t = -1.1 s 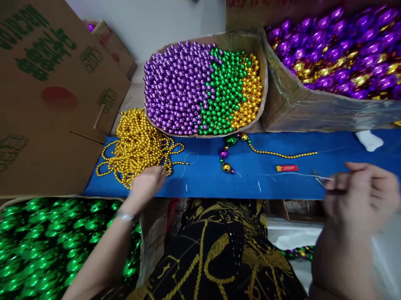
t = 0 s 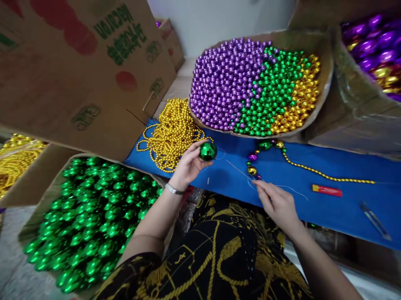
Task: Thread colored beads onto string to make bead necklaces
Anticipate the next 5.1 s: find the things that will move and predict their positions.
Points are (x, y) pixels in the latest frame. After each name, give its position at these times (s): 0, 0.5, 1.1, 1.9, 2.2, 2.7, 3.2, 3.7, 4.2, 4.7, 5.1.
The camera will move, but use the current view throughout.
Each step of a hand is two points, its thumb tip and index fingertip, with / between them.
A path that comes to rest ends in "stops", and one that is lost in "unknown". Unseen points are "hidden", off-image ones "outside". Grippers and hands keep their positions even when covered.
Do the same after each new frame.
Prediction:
long threading needle: (239, 171) (254, 168) (256, 175) (263, 178) (264, 179) (267, 182) (269, 185) (266, 184) (283, 158) (299, 155) (297, 158)
large green bead: (208, 151) (230, 152) (234, 149) (252, 162) (253, 163) (258, 167) (261, 168) (262, 171) (287, 173) (302, 173) (302, 175)
left hand: (201, 149)/(206, 141) (225, 150)/(230, 140) (224, 140)/(241, 149) (250, 166)/(252, 152) (249, 166)/(253, 152) (255, 173)/(260, 156) (258, 175)/(263, 157) (263, 182)/(266, 160) (251, 131)/(254, 127) (279, 127)/(279, 130) (280, 127)/(279, 130)
right hand: (261, 190)/(252, 183) (272, 189)/(266, 181) (269, 190)/(263, 183) (268, 187)/(263, 182) (270, 188)/(264, 183) (273, 189)/(267, 185) (275, 191)/(270, 187) (270, 188)/(266, 186) (289, 188)/(285, 191) (303, 187)/(296, 189) (304, 189)/(296, 191)

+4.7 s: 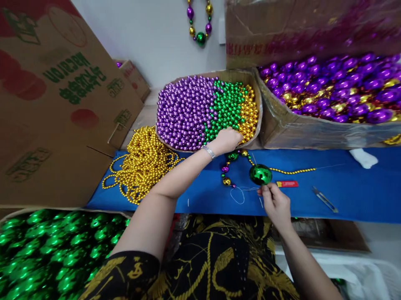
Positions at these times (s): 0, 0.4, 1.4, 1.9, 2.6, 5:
long threading needle: (254, 160) (254, 163) (241, 162) (234, 165) (256, 183) hidden
large green bead: (260, 174) (261, 176) (250, 176) (244, 177) (251, 191) hidden
small gold bead: hidden hidden (232, 142) (227, 156) hidden hidden
left hand: (236, 140)/(237, 142) (236, 139)/(237, 142) (231, 141)/(235, 139) (227, 158)/(228, 153) (252, 183)/(254, 182) (260, 182)/(251, 176)
right hand: (263, 187)/(260, 189) (264, 188)/(261, 191) (257, 190)/(253, 191) (254, 191)/(250, 189) (259, 190)/(256, 181) (368, 183)/(358, 174)

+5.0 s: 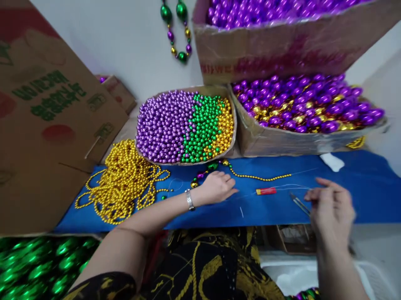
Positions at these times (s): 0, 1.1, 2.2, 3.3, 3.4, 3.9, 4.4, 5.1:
long threading needle: hidden (235, 183) (231, 190) (235, 178) (236, 177) (222, 183) (221, 183) (237, 194)
large purple bead: hidden (219, 165) (219, 178) (245, 185) (246, 186) (235, 194) stops
small green bead: hidden hidden hidden hidden hidden (208, 173) (205, 173) (221, 187)
left hand: (237, 191)/(230, 185) (216, 163)/(219, 160) (215, 181)/(216, 166) (201, 150)/(203, 151) (201, 148)/(204, 149) (208, 173)/(212, 169) (206, 171)/(210, 171) (222, 187)/(223, 183)
right hand: (326, 188)/(320, 180) (248, 206)/(244, 200) (242, 203)/(236, 197) (246, 197)/(243, 193) (246, 198)/(244, 194) (239, 206)/(235, 202) (239, 206)/(235, 202) (237, 202)/(236, 199)

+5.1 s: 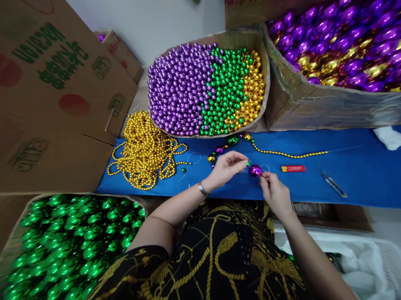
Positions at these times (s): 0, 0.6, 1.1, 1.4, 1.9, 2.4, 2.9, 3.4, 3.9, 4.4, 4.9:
long threading needle: (261, 171) (267, 155) (285, 142) (285, 139) (259, 151) (244, 154) (247, 160) (248, 161) (246, 159) (247, 162) (241, 149)
small green bead: (248, 163) (264, 165) (277, 166) (284, 166) (271, 174) (256, 183) stops
large gold bead: hidden hidden hidden hidden (242, 130) (229, 135) (235, 145) (234, 148) (233, 148) (234, 151) (252, 159)
left hand: (248, 163)/(247, 159) (272, 155)/(271, 155) (325, 62)/(328, 57) (325, 61)/(331, 47) (240, 125)/(241, 122) (227, 132)/(232, 125) (238, 145)/(238, 136) (236, 149)/(237, 140) (235, 150)/(235, 139) (237, 155)/(237, 144) (209, 127)/(210, 129)
right hand: (261, 179)/(259, 176) (263, 167)/(257, 166) (276, 165)/(272, 155) (278, 166)/(273, 156) (265, 176)/(259, 163) (257, 178)/(250, 167) (257, 175)/(250, 165) (259, 176)/(251, 166) (257, 173)/(252, 165) (256, 174)/(251, 166) (258, 171)/(254, 164)

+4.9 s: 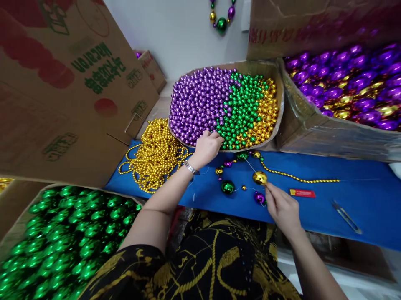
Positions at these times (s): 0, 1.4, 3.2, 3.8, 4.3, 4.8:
long threading needle: (251, 166) (280, 188) hidden (279, 168) (253, 170) (222, 184)
large gold bead: (260, 178) (276, 189) (237, 191) stops
left hand: (221, 142)/(222, 142) (280, 185)/(280, 186) (189, 182)/(192, 178) (214, 144)/(213, 133) (131, 222)/(116, 221) (145, 182)/(147, 165)
right hand: (266, 191)/(263, 183) (279, 193)/(274, 186) unknown

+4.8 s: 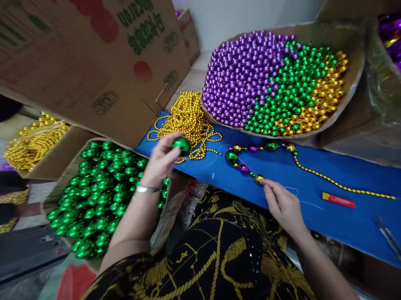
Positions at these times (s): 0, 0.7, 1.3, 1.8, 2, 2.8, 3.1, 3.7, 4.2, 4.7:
long threading needle: (248, 168) (256, 175) (261, 178) (263, 180) (265, 179) (273, 162) (286, 154) (306, 160) (307, 155) (303, 156)
large green oval bead: (181, 147) (239, 151) (249, 160) (254, 165) (256, 165) (278, 173) (291, 174) (308, 176) (310, 176) (304, 173)
left hand: (177, 148)/(178, 134) (234, 146)/(237, 147) (251, 166)/(246, 150) (258, 174)/(253, 156) (258, 172)/(255, 154) (270, 166)/(273, 154) (278, 135)/(280, 132) (303, 125)/(301, 128) (261, 91)/(260, 93) (284, 117)/(282, 118)
right hand: (265, 189)/(259, 180) (271, 197)/(265, 189) (269, 192)/(263, 183) (267, 189)/(263, 181) (268, 188)/(264, 179) (281, 188)/(278, 186) (294, 189)/(291, 187) (311, 193)/(306, 189) (311, 193)/(307, 190) (307, 190)/(303, 187)

